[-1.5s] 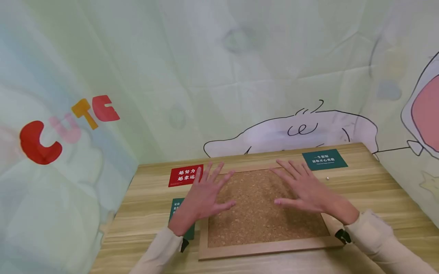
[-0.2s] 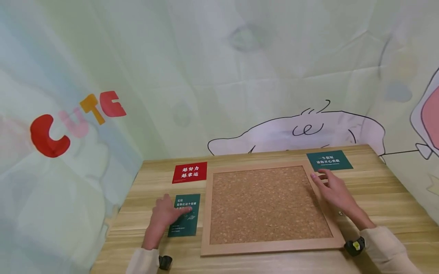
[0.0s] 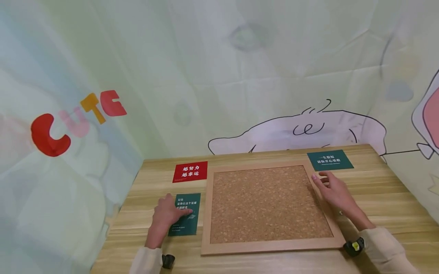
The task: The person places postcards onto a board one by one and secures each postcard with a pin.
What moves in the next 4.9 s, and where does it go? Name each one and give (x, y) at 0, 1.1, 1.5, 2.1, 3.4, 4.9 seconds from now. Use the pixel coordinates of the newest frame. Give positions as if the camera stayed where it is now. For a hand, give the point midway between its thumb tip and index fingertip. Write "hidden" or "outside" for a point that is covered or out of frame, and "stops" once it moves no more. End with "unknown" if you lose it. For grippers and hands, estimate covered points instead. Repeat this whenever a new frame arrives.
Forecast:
green portrait postcard: (185, 214) (181, 209) (195, 195) (220, 188) (226, 189) (226, 189)
left hand: (174, 202) (173, 196) (183, 182) (208, 176) (214, 180) (209, 177)
right hand: (306, 174) (306, 183) stops

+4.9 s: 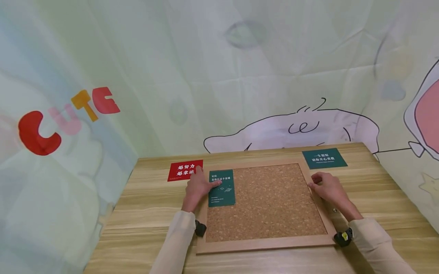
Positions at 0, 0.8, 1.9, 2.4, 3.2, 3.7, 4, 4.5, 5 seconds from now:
small metallic pushpin: (335, 210) (335, 210) (334, 209) (307, 180) (250, 171) (232, 171) (228, 172) stops
right hand: (300, 182) (301, 180) (323, 204) (295, 180) (240, 172) (225, 170) (220, 171) stops

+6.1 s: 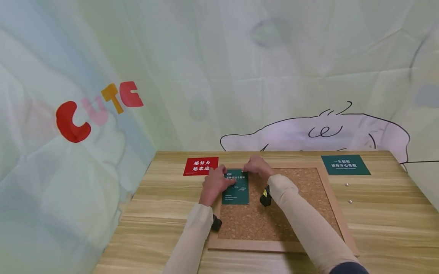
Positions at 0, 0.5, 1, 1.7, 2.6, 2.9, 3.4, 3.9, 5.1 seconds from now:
right hand: (237, 169) (237, 170) (236, 171) (236, 170) (236, 168) (235, 171) (236, 171) (237, 170) (269, 158)

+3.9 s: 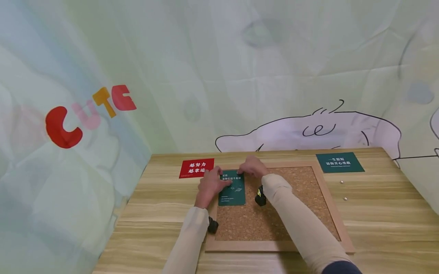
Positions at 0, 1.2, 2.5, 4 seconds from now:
green landscape postcard: (340, 162) (340, 162) (340, 162) (322, 154)
left hand: (219, 178) (219, 178) (208, 183) (208, 183)
right hand: (233, 171) (264, 158) (338, 166) (323, 151)

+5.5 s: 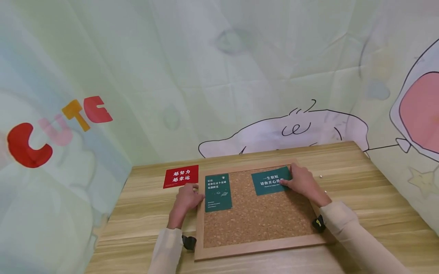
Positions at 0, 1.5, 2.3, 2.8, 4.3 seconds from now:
left hand: (194, 190) (227, 165) (246, 173) stops
right hand: (275, 178) (277, 183) (277, 183) (277, 184) (310, 176)

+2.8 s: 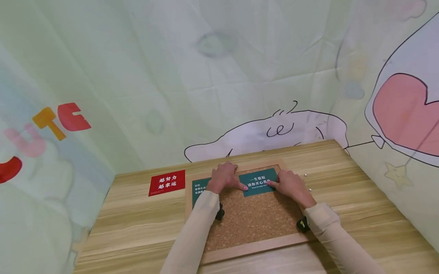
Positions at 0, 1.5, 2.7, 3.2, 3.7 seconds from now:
small metallic pushpin: (305, 175) (306, 174) (294, 168) (278, 166) (273, 167)
right hand: (264, 184) (295, 175) (286, 169) (269, 167) (265, 168)

